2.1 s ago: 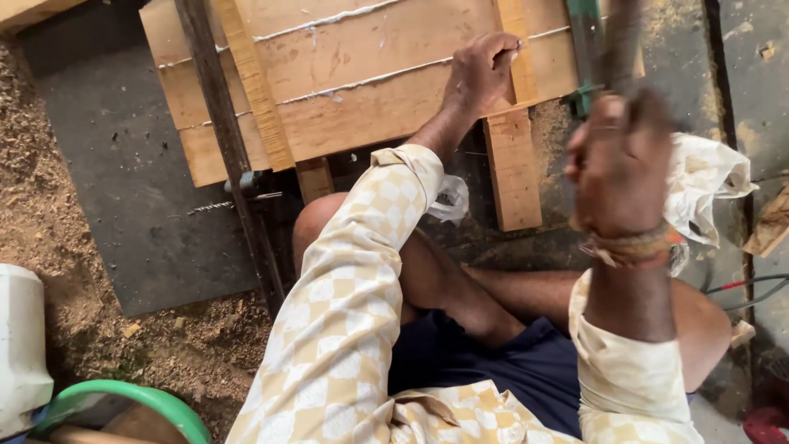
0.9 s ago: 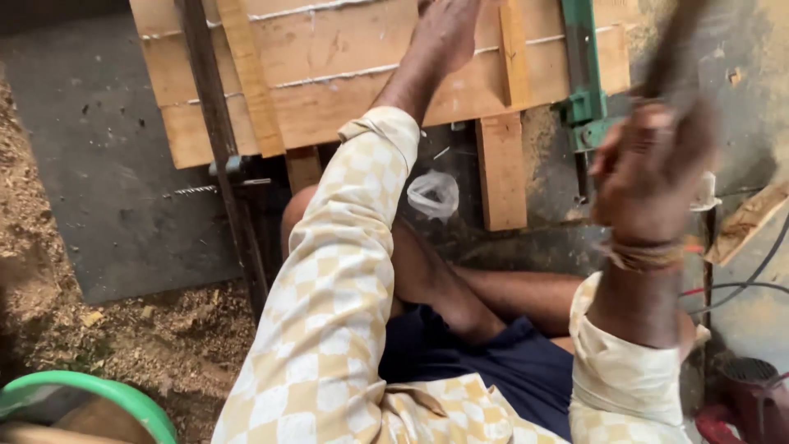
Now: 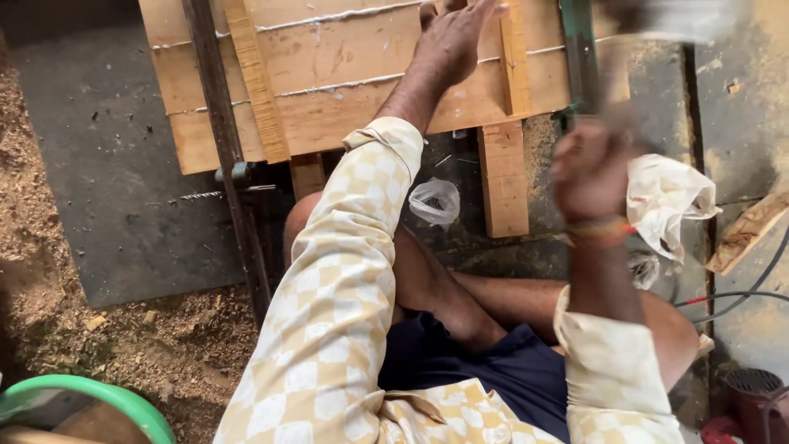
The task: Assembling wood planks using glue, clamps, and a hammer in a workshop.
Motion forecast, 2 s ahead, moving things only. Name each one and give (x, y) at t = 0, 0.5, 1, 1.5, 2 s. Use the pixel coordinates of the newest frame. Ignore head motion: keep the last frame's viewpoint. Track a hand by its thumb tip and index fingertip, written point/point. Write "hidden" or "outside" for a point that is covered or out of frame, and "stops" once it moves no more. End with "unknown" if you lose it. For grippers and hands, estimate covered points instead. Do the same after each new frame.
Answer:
wooden-handled hammer: (616, 74) (719, 70) (643, 65) (553, 179) (547, 212)
left hand: (457, 35)/outside (464, 36)/outside (459, 38)/outside (468, 121)/(486, 114) (465, 192)/(456, 190)
right hand: (596, 142)/(600, 130) (643, 119)/(650, 105) (592, 116)/(582, 116) (558, 198)/(531, 213) (549, 218)/(525, 232)

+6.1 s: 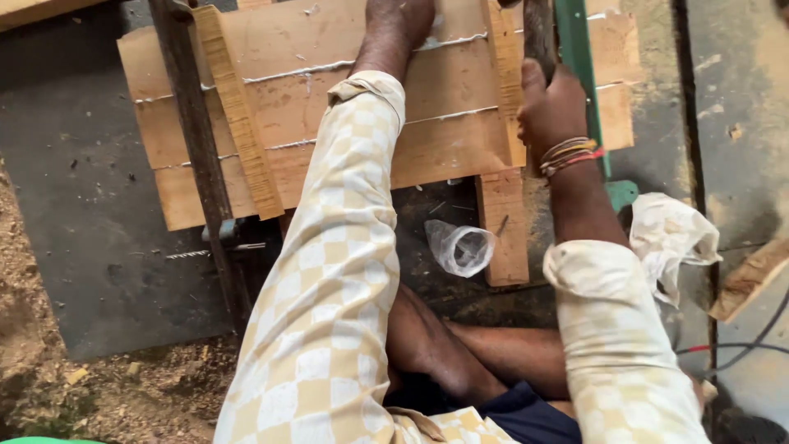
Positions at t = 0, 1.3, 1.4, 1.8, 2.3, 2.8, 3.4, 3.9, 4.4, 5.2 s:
wooden-handled hammer: (539, 35) (557, 64) (625, 34) (522, 64) (534, 313) (542, 304) (542, 305) (545, 300) (542, 298) (536, 307)
right hand: (544, 57)/(542, 75) (558, 88)/(544, 118) (622, 77)/(591, 99) (518, 95)/(535, 113) (524, 335)/(519, 347) (534, 319)/(526, 330) (532, 318)/(527, 329) (542, 310)/(529, 319) (541, 308)/(527, 318) (532, 319)/(520, 329)

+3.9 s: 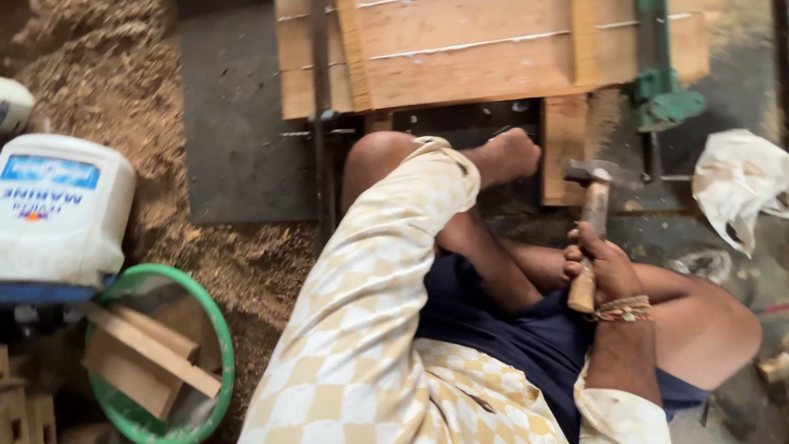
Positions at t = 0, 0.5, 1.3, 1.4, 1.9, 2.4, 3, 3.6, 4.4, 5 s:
wooden-handled hammer: (593, 216) (590, 214) (582, 221) (581, 221) (582, 222) (581, 224) (586, 229) (589, 229) (587, 176) (596, 163)
left hand: (516, 168)/(515, 166) (505, 175)/(506, 170) (503, 159)/(503, 157) (501, 159)/(500, 159) (507, 170)/(505, 171) (514, 172)/(516, 166) (536, 98)/(540, 94) (572, 138)/(573, 131) (561, 144)/(560, 140) (553, 142)/(549, 138)
right hand: (587, 223)/(574, 236) (587, 222)/(572, 235) (576, 230)/(562, 242) (574, 230)/(561, 242) (574, 231)/(561, 243) (574, 233)/(561, 246) (578, 237)/(565, 249) (575, 240)/(568, 248) (563, 206)/(588, 203) (563, 200)/(595, 190)

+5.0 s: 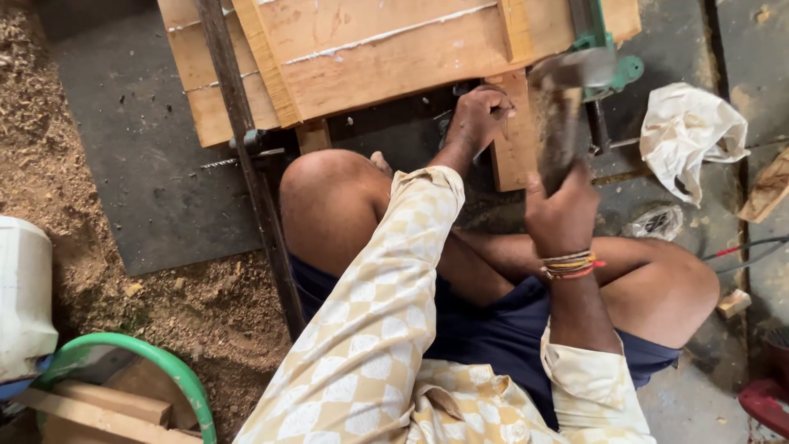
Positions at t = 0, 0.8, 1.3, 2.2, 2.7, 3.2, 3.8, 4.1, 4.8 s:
wooden-handled hammer: (558, 133) (578, 154) (569, 159) (566, 154) (563, 149) (636, 37) (632, 24) (637, 25) (609, 27)
small metal nail: (508, 111) hidden hidden (545, 3) outside stops
left hand: (513, 110)/(508, 107) (532, 81)/(533, 69) (519, 27)/(530, 21) outside outside outside outside stops
right hand: (530, 177)/(561, 162) (546, 187)/(565, 192) (540, 192)/(556, 201) (534, 188)/(548, 195) (535, 181)/(549, 187) (584, 87)/(603, 84) (582, 72)/(603, 64) (585, 75)/(605, 67) (566, 74)/(592, 69)

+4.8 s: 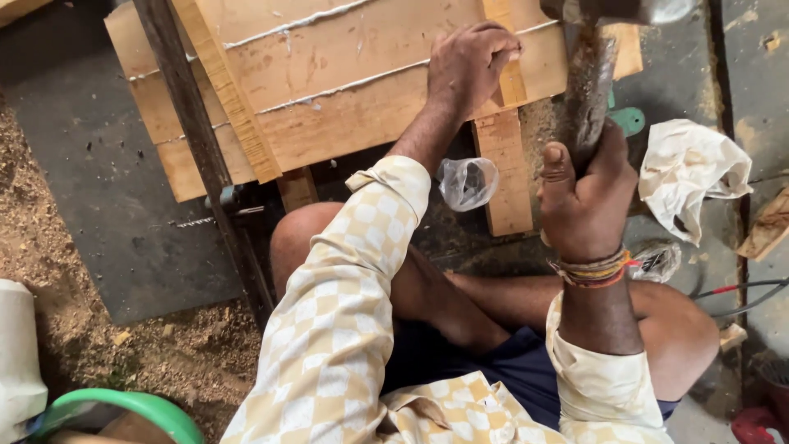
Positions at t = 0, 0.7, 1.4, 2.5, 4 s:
wooden-handled hammer: (588, 92) (583, 85) (567, 87) (548, 79) (752, 113)
left hand: (517, 52)/(512, 51) (465, 45)/outside (462, 45)/outside (458, 48)/outside (454, 47)/outside
right hand: (547, 137)/(573, 129) (564, 134)/(596, 125) (552, 120)/(569, 125) (541, 124)/(556, 142) (681, 137)/(653, 126)

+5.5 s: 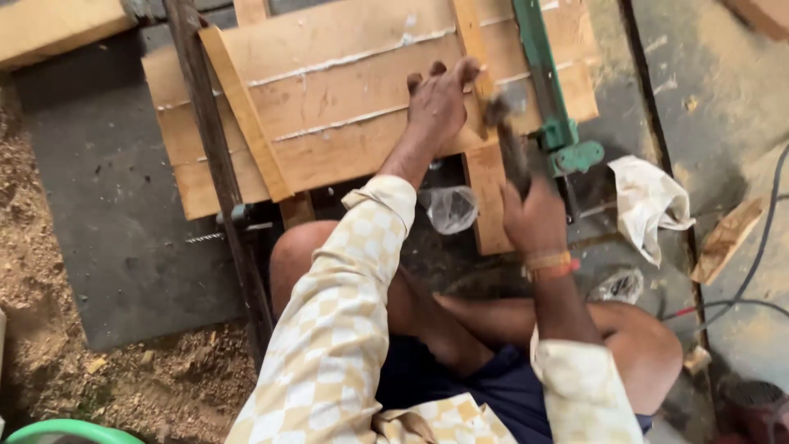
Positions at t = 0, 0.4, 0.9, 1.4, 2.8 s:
wooden-handled hammer: (513, 154) (518, 246) (519, 248) (531, 248) (542, 229)
left hand: (449, 91)/(472, 50) (462, 110)/(487, 87) (470, 158)/(462, 172) (451, 134)/(452, 135) (451, 191)/(466, 181)
right hand: (506, 176)/(525, 184) (510, 257)/(503, 268) (506, 254)/(504, 269) (520, 251)/(510, 261) (532, 230)/(526, 240)

